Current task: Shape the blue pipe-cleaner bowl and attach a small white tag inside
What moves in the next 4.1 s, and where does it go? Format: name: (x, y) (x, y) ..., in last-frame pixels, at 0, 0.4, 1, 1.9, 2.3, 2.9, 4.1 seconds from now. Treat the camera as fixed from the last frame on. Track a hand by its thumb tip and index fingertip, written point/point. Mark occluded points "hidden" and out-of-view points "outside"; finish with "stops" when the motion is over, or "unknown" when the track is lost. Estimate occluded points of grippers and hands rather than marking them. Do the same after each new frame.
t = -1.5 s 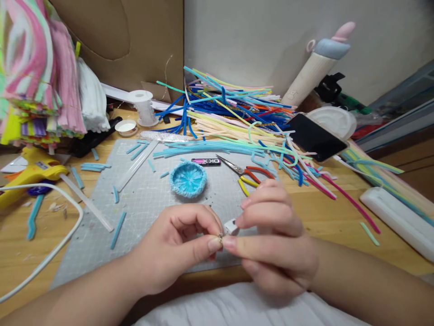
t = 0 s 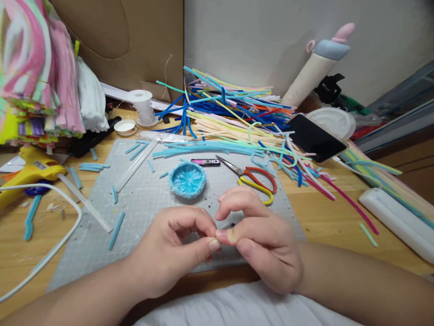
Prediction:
small white tag with wire: hidden (237, 219) (236, 211) (226, 224) hidden hidden (216, 220)
left hand: (222, 241)/(220, 247) (216, 230)/(221, 235) (215, 212)/(212, 212) (220, 215)/(216, 214) (218, 215)/(214, 204) (214, 208)/(209, 202) (211, 207)/(204, 204)
right hand: (240, 242)/(225, 253) (225, 231)/(211, 204) (219, 219)/(221, 216) (216, 217)/(217, 219) (218, 226)/(219, 223) (215, 218)/(218, 222) (219, 211)/(214, 200)

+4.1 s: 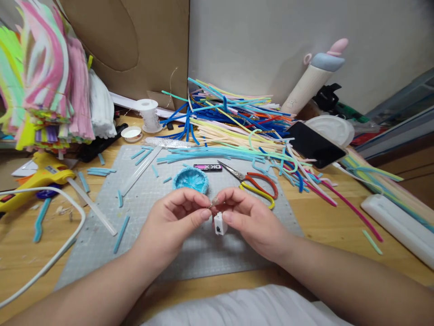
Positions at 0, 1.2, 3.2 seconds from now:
small white tag with wire: (219, 224) (218, 249) (241, 255)
left hand: (214, 211)/(208, 208) (229, 237)/(216, 228) (38, 184)/(18, 185)
right hand: (222, 215)/(217, 204) (223, 236)/(222, 239) (240, 223)/(234, 226)

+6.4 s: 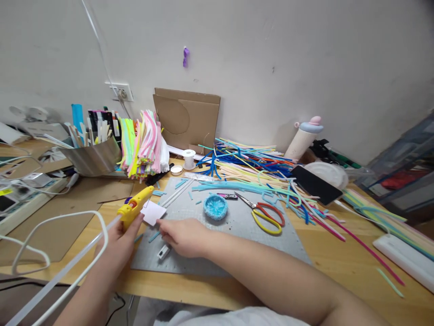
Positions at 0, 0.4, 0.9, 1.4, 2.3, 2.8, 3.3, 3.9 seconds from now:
small white tag with wire: (163, 253) (171, 257) (225, 265) (249, 212) (255, 222) stops
yellow hot glue gun: (135, 206) (149, 214) (159, 215) (214, 200) (206, 218) stops
left hand: (145, 214)/(142, 216) (158, 222)/(156, 223) (167, 225)/(166, 226) (219, 197)/(224, 215) (214, 209)/(214, 225) (215, 213)/(215, 229) unknown
right hand: (164, 239)/(163, 238) (177, 243)/(175, 242) (226, 249)/(223, 251) (252, 198)/(251, 203) (254, 205)/(251, 211) stops

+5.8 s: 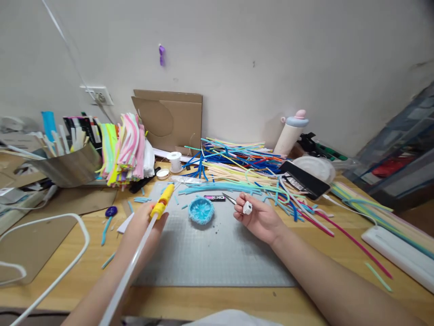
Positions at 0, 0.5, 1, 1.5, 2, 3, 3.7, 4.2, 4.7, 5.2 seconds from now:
small white tag with wire: (248, 208) (244, 213) (240, 214) (226, 226) (226, 230) (232, 239) (227, 237) (223, 236) (220, 236) (219, 237)
blue pipe-cleaner bowl: (201, 211) (201, 211) (201, 211) (207, 217) (215, 227) (221, 236) (220, 228) (216, 227) (216, 234) (217, 234)
yellow hot glue gun: (163, 201) (135, 207) (104, 213) (68, 220) (68, 220) hidden hidden hidden hidden hidden
right hand: (245, 195)/(244, 198) (242, 199)/(240, 201) (237, 201)/(236, 204) (224, 211)/(219, 215) (221, 217)/(224, 220) (231, 232)/(229, 234) (220, 219)/(223, 223) (221, 222)/(221, 225) (219, 225)/(221, 230) (218, 226)/(219, 231)

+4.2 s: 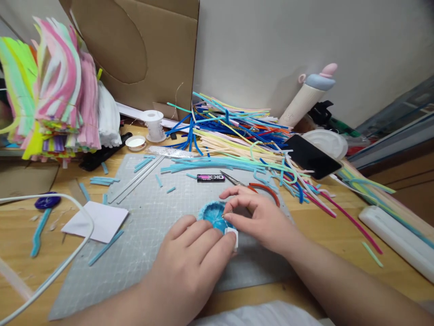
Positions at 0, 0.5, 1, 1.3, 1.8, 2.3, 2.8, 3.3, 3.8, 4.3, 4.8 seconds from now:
small white tag with wire: (232, 238) (224, 233) (221, 233) (220, 233) (221, 240) (221, 240) (220, 239) (220, 237) (223, 236) (223, 237) (220, 239)
blue pipe-cleaner bowl: (215, 218) (212, 221) (210, 221) (209, 221) (209, 226) (211, 228) (211, 227) (216, 225) (215, 224) (213, 225) (213, 226)
left hand: (226, 250)/(235, 241) (218, 252)/(228, 240) (219, 248)/(222, 247) (218, 250)/(220, 250) (201, 243)/(208, 203) (221, 255)/(218, 212) (221, 252)/(216, 213) (219, 251)/(212, 208) (220, 244)/(215, 200) (222, 244)/(217, 200) (223, 245)/(218, 202)
right hand: (226, 216)/(227, 220) (221, 217)/(223, 224) (218, 218)/(220, 224) (218, 217)/(220, 225) (216, 220)/(217, 224) (214, 220)/(221, 225) (214, 221)/(221, 226) (228, 210)/(226, 213) (223, 219)/(219, 218) (218, 218)/(218, 221) (218, 219)/(217, 222)

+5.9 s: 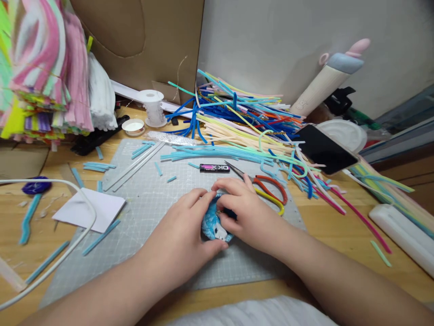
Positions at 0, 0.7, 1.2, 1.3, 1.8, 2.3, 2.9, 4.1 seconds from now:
right hand: (222, 211)/(221, 217) (220, 212)/(218, 218) (221, 211)/(219, 216) (225, 212)/(219, 212) (226, 234)/(225, 232) (228, 236)/(225, 228) (229, 232)/(231, 230) (235, 224)/(232, 227)

